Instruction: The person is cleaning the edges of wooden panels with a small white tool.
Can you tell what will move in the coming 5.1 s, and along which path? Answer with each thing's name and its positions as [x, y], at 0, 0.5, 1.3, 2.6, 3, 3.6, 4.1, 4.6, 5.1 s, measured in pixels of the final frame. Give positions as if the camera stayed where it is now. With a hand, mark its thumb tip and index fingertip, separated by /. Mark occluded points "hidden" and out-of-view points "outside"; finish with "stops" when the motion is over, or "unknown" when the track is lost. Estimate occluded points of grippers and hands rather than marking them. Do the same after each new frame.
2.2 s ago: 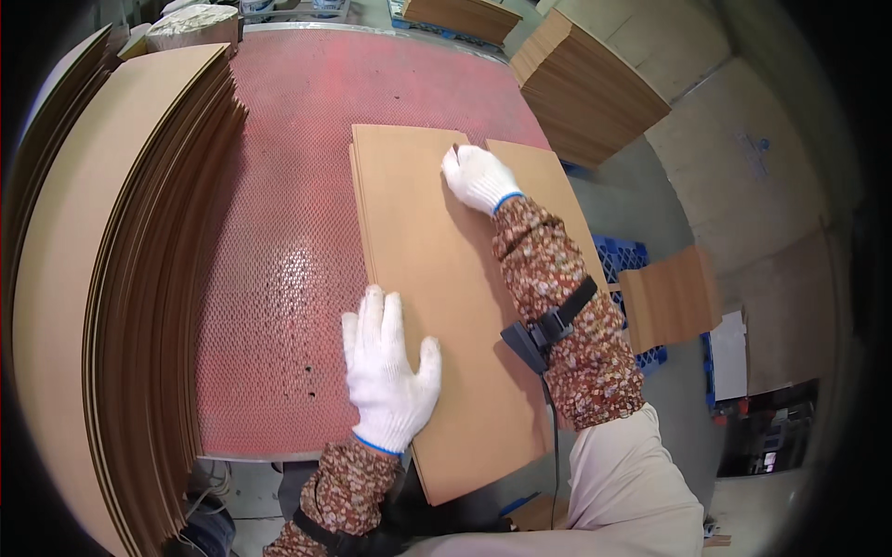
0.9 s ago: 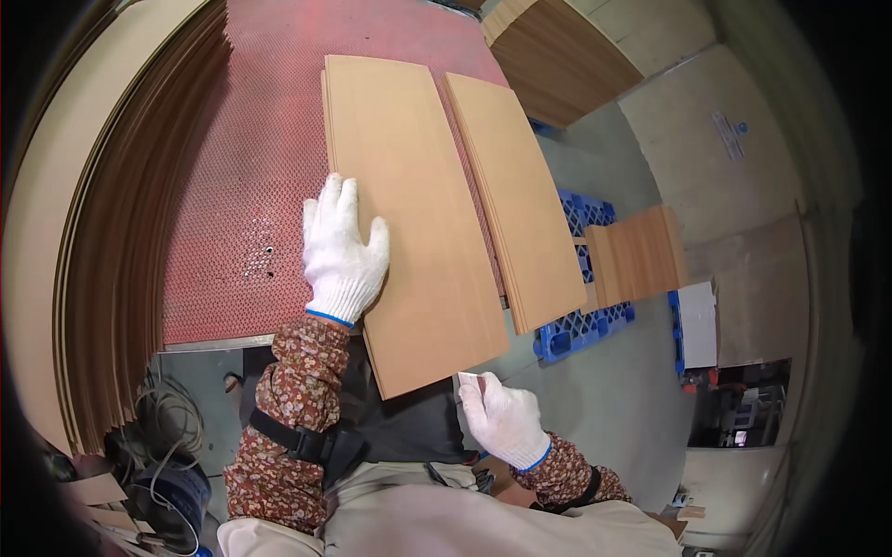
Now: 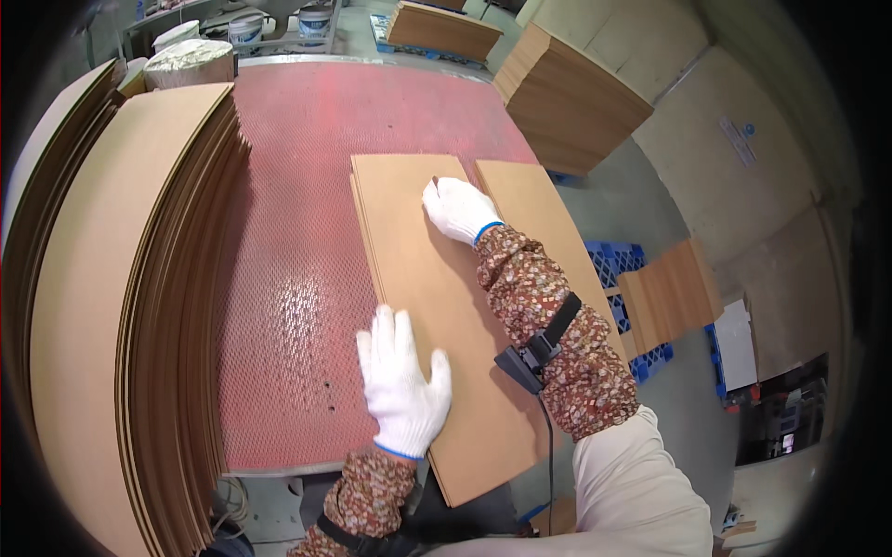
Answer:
small white sanding block: [433, 182] [416, 147] [506, 392] [460, 301] [416, 178] [408, 144] [412, 187] [435, 321] [425, 333]
left hand: [432, 357]/[400, 315] [434, 363]/[402, 320] [431, 337]/[403, 300] [426, 340]/[407, 305] [428, 356]/[404, 317] [445, 375]/[417, 334] [386, 243]/[369, 209] [381, 210]/[375, 189] [381, 204]/[377, 189]
right hand: [429, 188]/[437, 201] [416, 158]/[420, 160] [500, 402]/[513, 402] [454, 308]/[466, 317] [409, 187]/[421, 197] [404, 154]/[410, 156] [404, 190]/[416, 208] [427, 323]/[442, 334] [419, 339]/[430, 340]

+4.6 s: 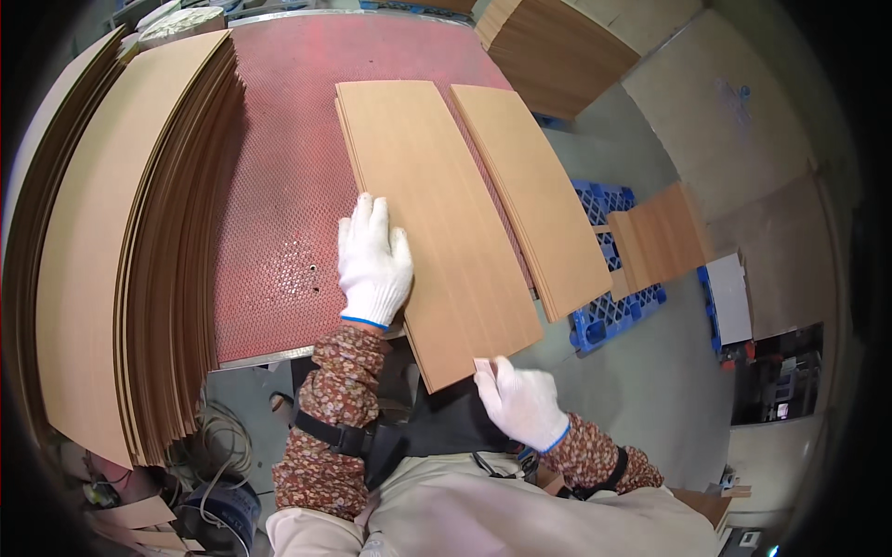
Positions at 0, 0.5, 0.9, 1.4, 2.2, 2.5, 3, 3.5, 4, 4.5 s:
small white sanding block: [484, 366] [476, 384] [459, 332] [397, 128] [384, 76] [384, 94] [414, 237] [459, 288] [497, 259] [482, 241]
thin light-brown wooden panel: [432, 216] [432, 216] [432, 216] [432, 216] [432, 216] [432, 216] [432, 216] [428, 147] [435, 148] [415, 133]
left hand: [392, 230]/[378, 201] [395, 229]/[385, 207] [397, 234]/[387, 212] [403, 254]/[390, 221] [417, 266]/[404, 229] [379, 191]/[368, 161] [368, 164]/[364, 148] [379, 186]/[376, 176] [391, 279]/[388, 267] [313, 224]/[324, 212]
right hand: [478, 373]/[492, 377] [472, 394]/[481, 388] [452, 341]/[473, 349] [389, 133]/[403, 148] [382, 85]/[389, 92] [376, 99]/[389, 114] [408, 241]/[429, 259] [457, 305]/[463, 297] [497, 258]/[503, 267] [480, 239]/[462, 235]

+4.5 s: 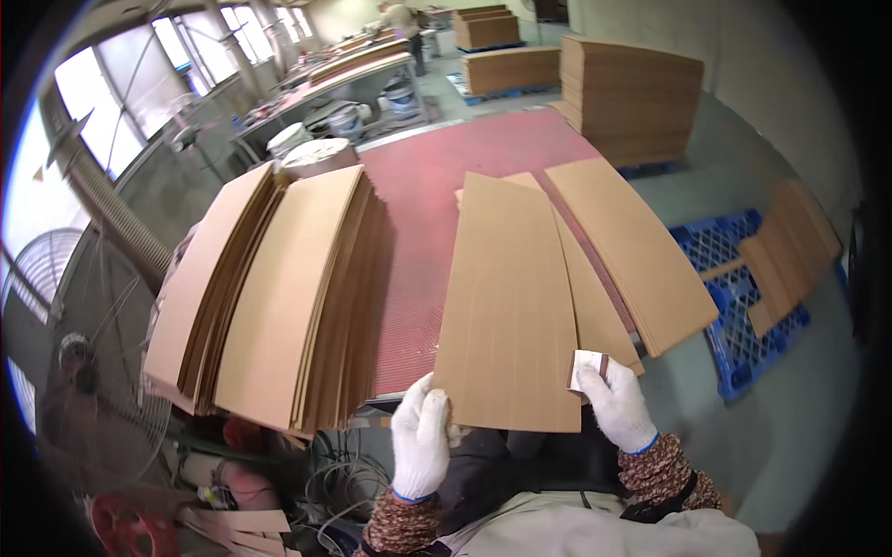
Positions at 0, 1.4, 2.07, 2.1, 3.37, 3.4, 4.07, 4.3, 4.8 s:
small white sanding block: [587, 368] [305, 363] [533, 357] [538, 356] [576, 336] [578, 336] [569, 353] [553, 349] [390, 179]
thin light-brown wooden panel: [509, 292] [273, 285] [268, 288] [261, 295] [270, 308] [272, 306] [284, 288] [286, 285] [291, 292]
left hand: [437, 390]/[448, 373] [254, 395]/[252, 376] [322, 403]/[305, 383] [318, 405]/[302, 386] [281, 383]/[288, 391] [284, 383]/[290, 390] [256, 393]/[253, 394] [233, 393]/[249, 384] [236, 422]/[250, 409]
right hand: [582, 369]/[570, 364] [302, 369]/[309, 351] [526, 365]/[541, 360] [537, 364]/[552, 361] [574, 339]/[574, 333] [574, 341]/[574, 334] [564, 354]/[574, 361] [545, 347]/[559, 359] [387, 173]/[383, 185]

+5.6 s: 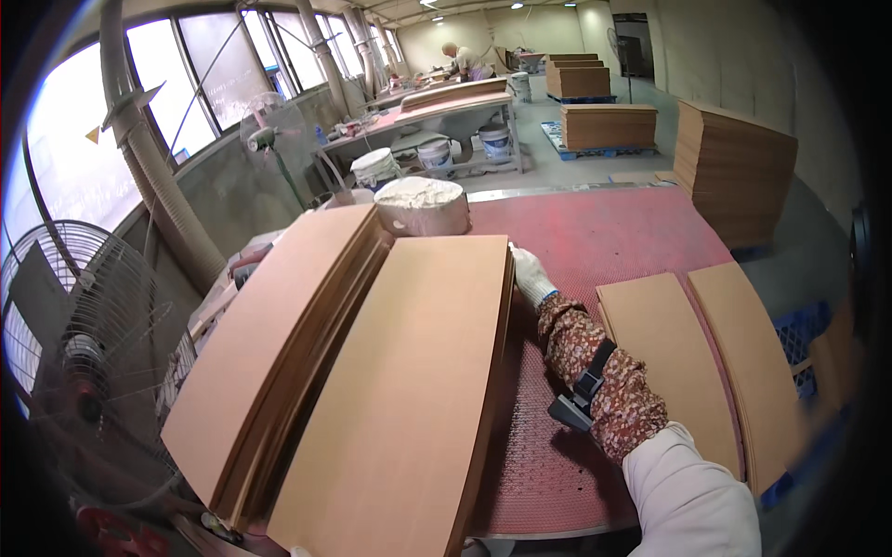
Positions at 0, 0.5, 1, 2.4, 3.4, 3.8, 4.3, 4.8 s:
small white sanding block: [511, 249] [531, 247] [691, 434] [664, 473] [732, 503] [721, 512] [716, 452] [669, 295]
thin light-brown wooden panel: [407, 379] [409, 392] [392, 389] [365, 377] stops
left hand: [301, 549]/[315, 532] [297, 541]/[315, 517] outside [596, 505]/[583, 482] [638, 440]/[620, 411] [629, 434]/[620, 407] [635, 442]/[622, 411] [637, 454]/[627, 418]
right hand: [504, 247]/[494, 252] [532, 239]/[530, 252] [695, 439]/[701, 442] [662, 481]/[674, 481] [727, 505]/[731, 501] [716, 516]/[724, 513] [711, 458]/[723, 462] [667, 302]/[675, 305]

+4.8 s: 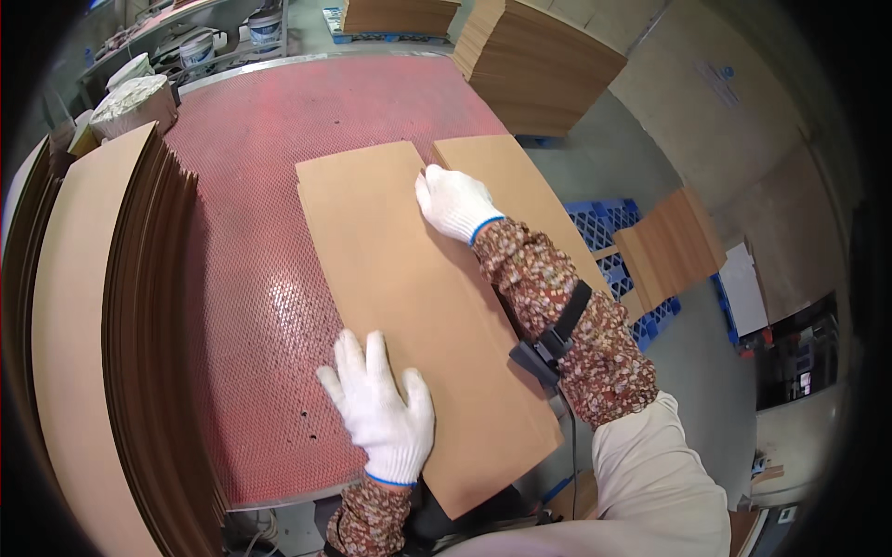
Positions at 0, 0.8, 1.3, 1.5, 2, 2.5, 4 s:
small white sanding block: [424, 173] [411, 134] [506, 305] [534, 378] [536, 439] [489, 343] [428, 202]
left hand: [403, 377]/[372, 335] [420, 380]/[384, 342] [413, 351]/[380, 320] [407, 347]/[374, 316] [401, 348]/[370, 317] [405, 357]/[373, 326] [411, 362]/[377, 329]
right hand: [419, 182]/[433, 186] [406, 142]/[416, 147] [499, 316]/[513, 317] [529, 388]/[542, 383] [535, 447]/[542, 439] [487, 350]/[504, 354] [425, 213]/[436, 219]

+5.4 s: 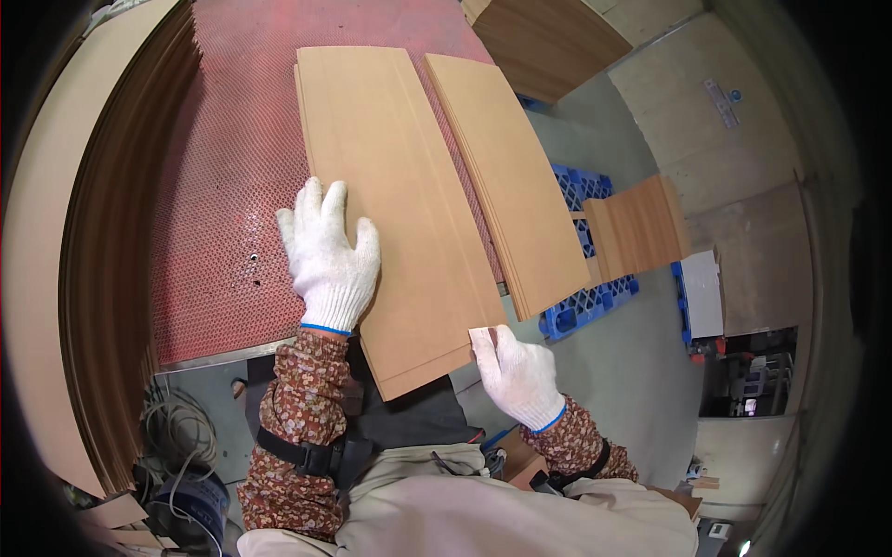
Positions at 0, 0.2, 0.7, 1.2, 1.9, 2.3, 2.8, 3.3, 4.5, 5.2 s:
small white sanding block: [482, 337] [472, 307] [461, 294] [461, 290] [414, 139] [390, 56] [386, 44] [431, 170] [471, 360] [470, 356]
left hand: [359, 222]/[333, 186] [359, 220]/[338, 186] [352, 223]/[328, 187] [352, 219]/[332, 185] [359, 236]/[335, 196] [367, 255]/[339, 207] [367, 256]/[343, 207] [362, 231]/[341, 193] [363, 224]/[341, 189] [362, 223]/[341, 186]
right hand: [475, 344]/[485, 342] [468, 313]/[480, 316] [456, 296]/[472, 307] [456, 295]/[472, 307] [411, 144]/[425, 159] [386, 58]/[394, 68] [382, 52]/[389, 60] [426, 176]/[440, 190] [467, 366]/[479, 366] [463, 360]/[480, 369]

